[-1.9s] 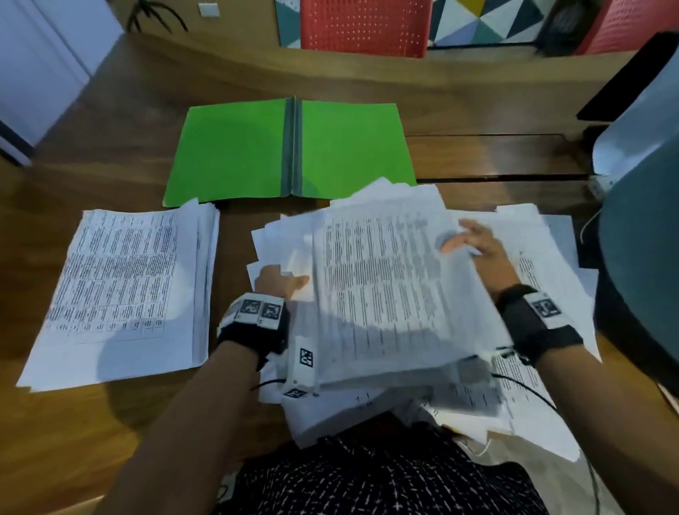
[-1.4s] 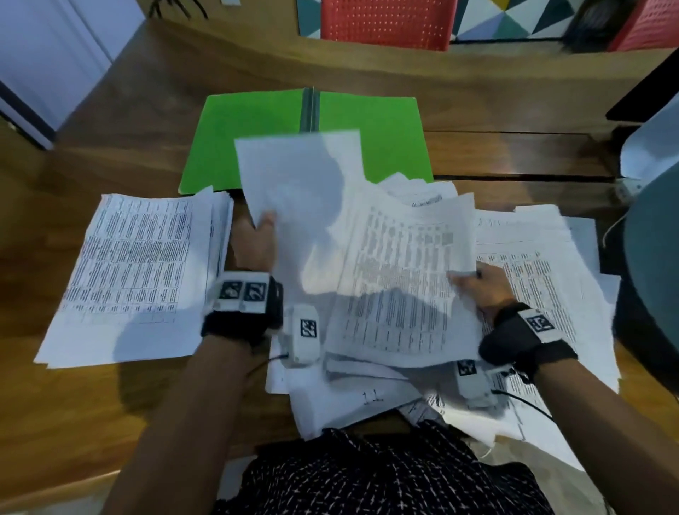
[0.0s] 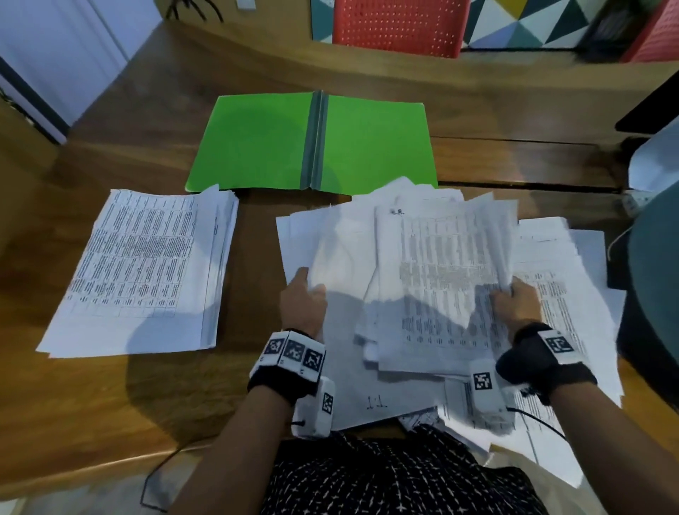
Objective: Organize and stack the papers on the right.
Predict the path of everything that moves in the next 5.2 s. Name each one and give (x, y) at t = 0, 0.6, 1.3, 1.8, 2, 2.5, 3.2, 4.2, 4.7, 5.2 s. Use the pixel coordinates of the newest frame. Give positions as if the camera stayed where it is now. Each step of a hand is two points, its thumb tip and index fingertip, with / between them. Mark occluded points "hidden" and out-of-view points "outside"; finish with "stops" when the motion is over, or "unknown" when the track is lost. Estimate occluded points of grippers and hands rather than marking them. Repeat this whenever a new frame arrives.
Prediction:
paper bundle headed TASK LIST: (414, 287) (406, 289) (392, 279) (366, 268) (373, 157) (374, 196) (366, 137) (278, 154) (141, 233) (163, 266)
left hand: (322, 285)/(311, 278) (321, 277)/(315, 275) (340, 253)/(357, 242) (308, 245)/(308, 239) (307, 175)/(302, 151) (295, 116)/(279, 114) (273, 107)/(271, 102) (230, 183)/(231, 176) (80, 203)/(74, 205) (109, 269)/(94, 261)
right hand: (495, 294)/(491, 291) (477, 296)/(473, 295) (423, 282)/(440, 288) (423, 266)/(427, 245) (450, 192)/(457, 168) (465, 144)/(554, 78) (473, 136)/(523, 94) (348, 182)/(369, 142) (191, 277)/(203, 264) (200, 303)/(226, 278)

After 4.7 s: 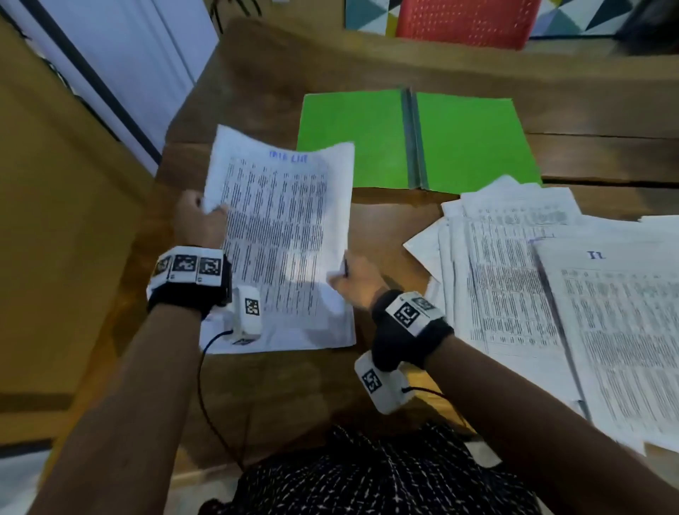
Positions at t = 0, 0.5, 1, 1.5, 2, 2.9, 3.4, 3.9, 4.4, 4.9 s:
paper bundle headed TASK LIST: (278, 234) (288, 266) (276, 269) stops
bundle of printed sheets with IT page: (515, 287) (515, 287) (515, 287) (556, 286) (552, 297) (582, 271) (557, 213) (586, 218) outside (666, 222)
left hand: (226, 205)/(216, 207) (238, 268)/(218, 261) (417, 244)/(410, 252) (487, 273)/(467, 255) (501, 279)/(478, 275) (494, 216)/(480, 218) (503, 195)/(483, 197) (503, 222)/(471, 228) (648, 152)/(587, 163) (555, 176)/(569, 165)
right hand: (330, 277)/(331, 263) (333, 301)/(348, 277) (530, 311)/(575, 280) (601, 287)/(595, 287) (601, 270)/(614, 275) (619, 299)/(626, 298) (602, 263)/(584, 273) (635, 243)/(648, 236) outside outside

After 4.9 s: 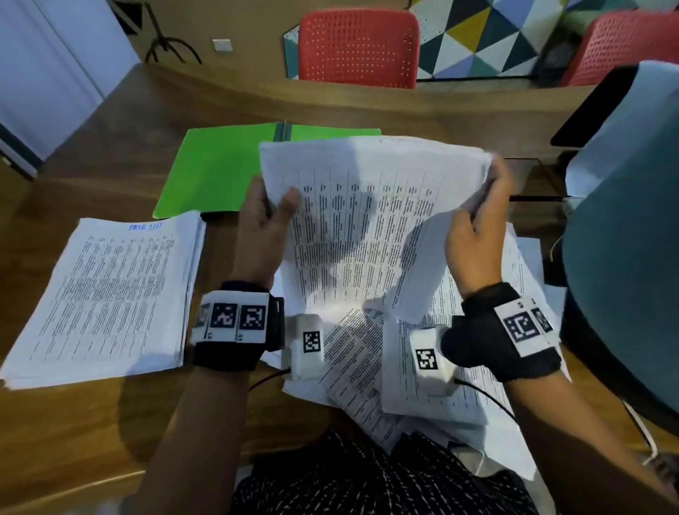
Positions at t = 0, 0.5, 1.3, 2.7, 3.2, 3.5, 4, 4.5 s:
bundle of printed sheets with IT page: (369, 225) (332, 229) (117, 216) (116, 291) stops
bundle of printed sheets: (515, 287) (515, 287) (515, 287) (473, 313) (369, 297) (366, 311) (381, 200) (347, 204)
left hand: (296, 190)/(296, 179) (281, 192)/(272, 186) (58, 198)/(46, 192) (348, 293)/(331, 311) (313, 273)/(308, 292) (331, 300)/(328, 299) (317, 225)/(317, 224) (293, 154)/(303, 145)
right hand: (459, 204)/(471, 158) (407, 194)/(427, 171) (184, 280)/(201, 276) (426, 325)/(448, 309) (346, 284)/(340, 297) (415, 298)/(443, 293) (430, 236)/(454, 210) (399, 192)/(424, 171)

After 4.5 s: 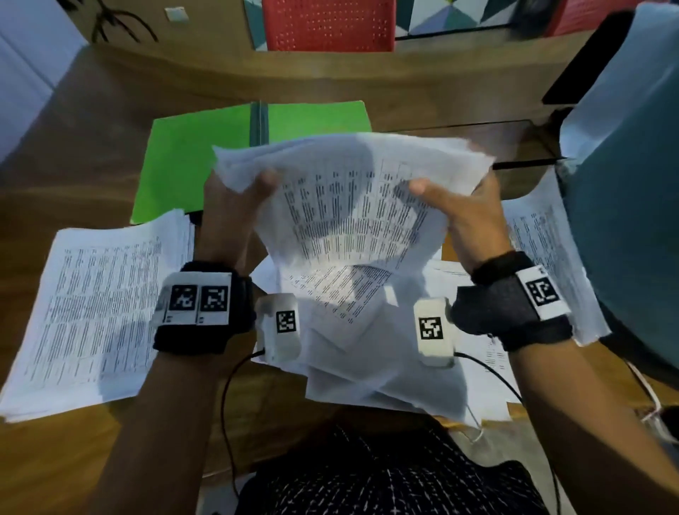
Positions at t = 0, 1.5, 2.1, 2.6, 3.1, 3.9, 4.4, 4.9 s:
bundle of printed sheets: (350, 207) (103, 306) (98, 314) stops
bundle of blank-backed and printed sheets: (371, 345) (371, 345) (371, 345) (351, 288) (366, 306) (412, 224) (411, 207) (364, 296)
left hand: (284, 155)/(293, 142) (22, 289)/(32, 280) (144, 253)/(133, 241) (282, 268)/(273, 262) (225, 254)/(216, 250) (287, 310)/(258, 282) (323, 308)/(317, 331) (285, 289)/(295, 304)
right hand: (402, 184)/(424, 154) (176, 323)/(190, 300) (281, 275)/(294, 264) (389, 306)/(417, 257) (435, 268)/(424, 270) (473, 221)/(473, 220) (458, 198)/(460, 187) (422, 280)/(415, 275)

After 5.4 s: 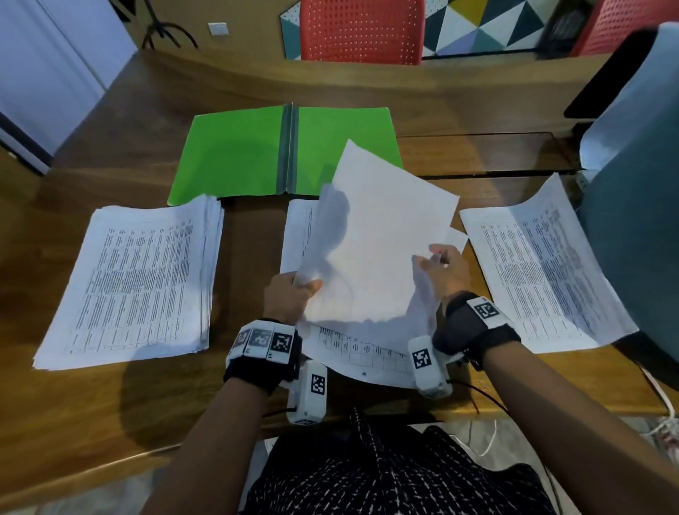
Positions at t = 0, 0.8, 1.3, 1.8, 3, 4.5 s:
bundle of blank-backed and printed sheets: (371, 265) (381, 263) (379, 264) (370, 262) (396, 264) (392, 274)
left hand: (318, 279)/(314, 282) (320, 298)/(308, 303) (310, 299)/(309, 303) (311, 287)/(314, 294) (314, 287)/(276, 277) (344, 297)/(339, 283)
right hand: (419, 258)/(431, 248) (472, 212)/(462, 217) (450, 207)/(478, 207) (540, 85)/(538, 71) (483, 257)/(475, 266) (421, 279)/(425, 274)

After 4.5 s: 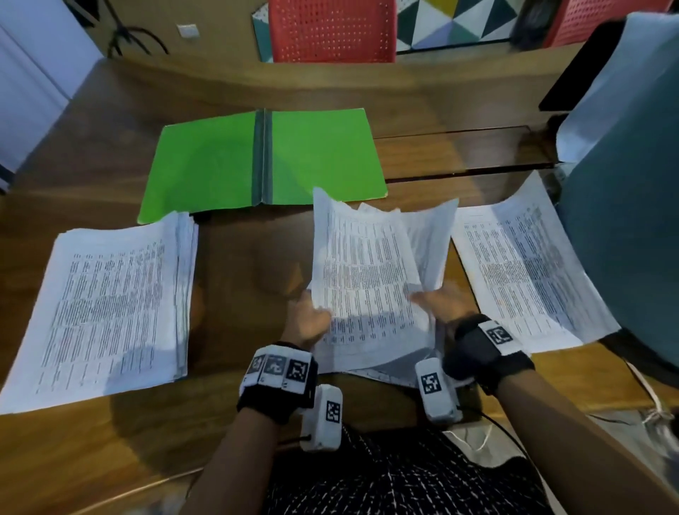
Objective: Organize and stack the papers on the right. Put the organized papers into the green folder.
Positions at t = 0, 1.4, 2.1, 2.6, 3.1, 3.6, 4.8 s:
thick stack of printed papers: (106, 312) (106, 312) (106, 312) (106, 312) (106, 312) (106, 312) (189, 123)
bundle of blank-backed and printed sheets: (373, 285) (355, 271) (352, 280) (326, 120) (297, 205) (117, 248) hidden
curled printed sheet: (528, 271) (533, 266) (354, 273) hidden hidden hidden hidden
left hand: (327, 309)/(321, 295) (324, 284)/(313, 292) (330, 290)/(319, 288) (262, 183)/(259, 180) (258, 226)/(256, 210) (29, 213)/(23, 207) (155, 189)/(150, 158)
right hand: (404, 287)/(409, 281) (478, 281)/(481, 268) (395, 254)/(397, 239) (411, 159)/(412, 127) (360, 199)/(361, 165) (180, 264)/(180, 268) (260, 152)/(298, 119)

